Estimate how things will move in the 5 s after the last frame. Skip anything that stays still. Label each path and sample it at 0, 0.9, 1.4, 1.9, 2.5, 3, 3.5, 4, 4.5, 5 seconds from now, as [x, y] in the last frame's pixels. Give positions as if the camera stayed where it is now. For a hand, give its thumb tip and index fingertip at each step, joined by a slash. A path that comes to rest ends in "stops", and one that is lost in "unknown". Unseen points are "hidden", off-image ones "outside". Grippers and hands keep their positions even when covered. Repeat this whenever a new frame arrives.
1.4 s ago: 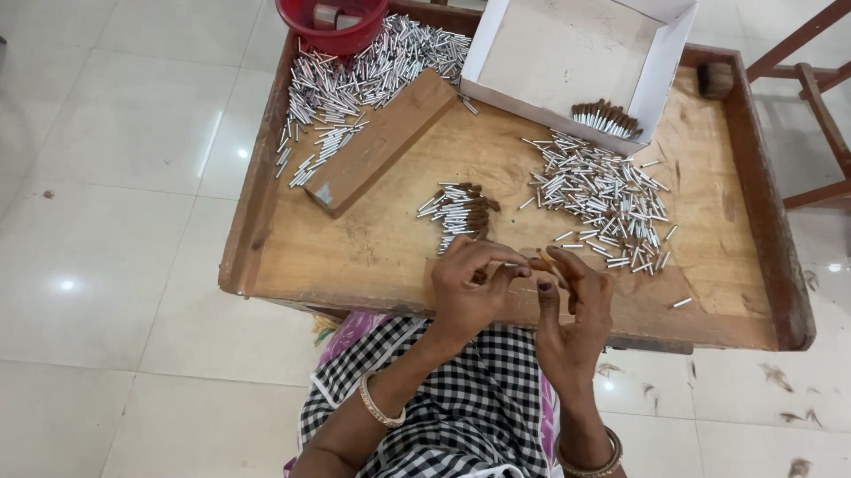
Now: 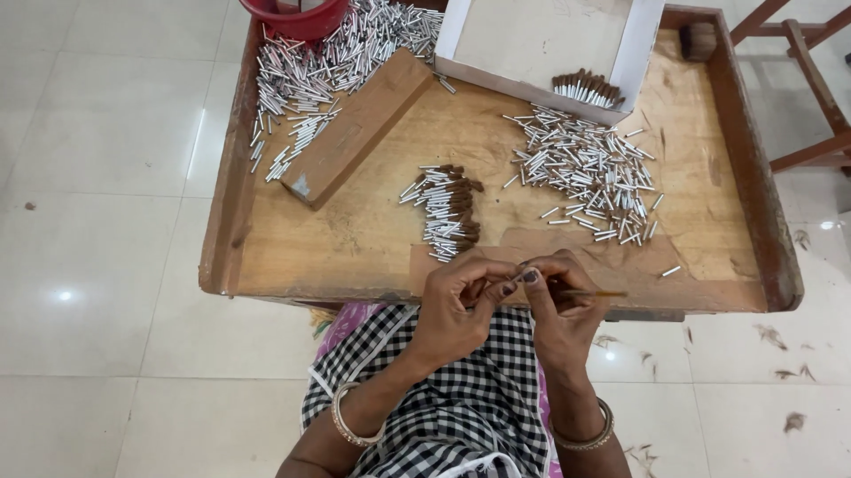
thin yellow-brown stick tool: [589, 293] [522, 259] [560, 250] [528, 258] [587, 291] [559, 286] [537, 282] [549, 285] [525, 282] [504, 277]
silver ferrule with brown bristles: [516, 278] [450, 243] hidden hidden hidden hidden hidden hidden hidden hidden
silver ferrule with brown bristles: hidden hidden [524, 258] [489, 242] [518, 267] [510, 264] [457, 237] hidden hidden hidden
silver ferrule with brown bristles: hidden hidden hidden [522, 287] [522, 287] [523, 285] [524, 283] [497, 270] [484, 266] [471, 253]
left hand: [509, 286]/[517, 275] [463, 246]/[461, 230] [516, 254]/[510, 245] [498, 247]/[497, 241] [510, 277]/[514, 261] [509, 278]/[515, 266] [453, 239]/[462, 218] [501, 266]/[500, 262] [498, 269]/[494, 268] [490, 262]/[488, 262]
right hand: [528, 270]/[528, 271] [545, 256]/[536, 250] [532, 254]/[533, 242] [554, 268]/[543, 257] [529, 263]/[529, 261] [512, 275]/[521, 281] [533, 296]/[542, 283] [535, 287]/[543, 266] [555, 295]/[539, 283] [523, 285]/[514, 275]

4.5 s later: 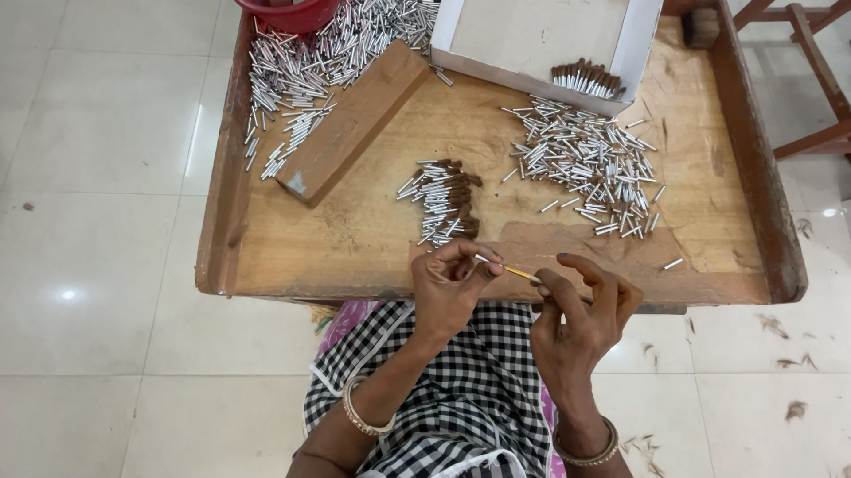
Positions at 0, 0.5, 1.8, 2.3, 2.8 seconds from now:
thin yellow-brown stick tool: [527, 276] [505, 271] hidden [535, 202] [536, 241]
silver ferrule with brown bristles: [485, 260] [471, 247] [506, 268] hidden hidden
left hand: [499, 263]/[495, 261] [490, 256]/[489, 256] [503, 278]/[506, 270] [470, 237]/[477, 221] [499, 228]/[496, 220]
right hand: [556, 289]/[541, 277] [525, 279]/[515, 268] [508, 280]/[515, 291] [553, 221]/[546, 206] [559, 248]/[550, 239]

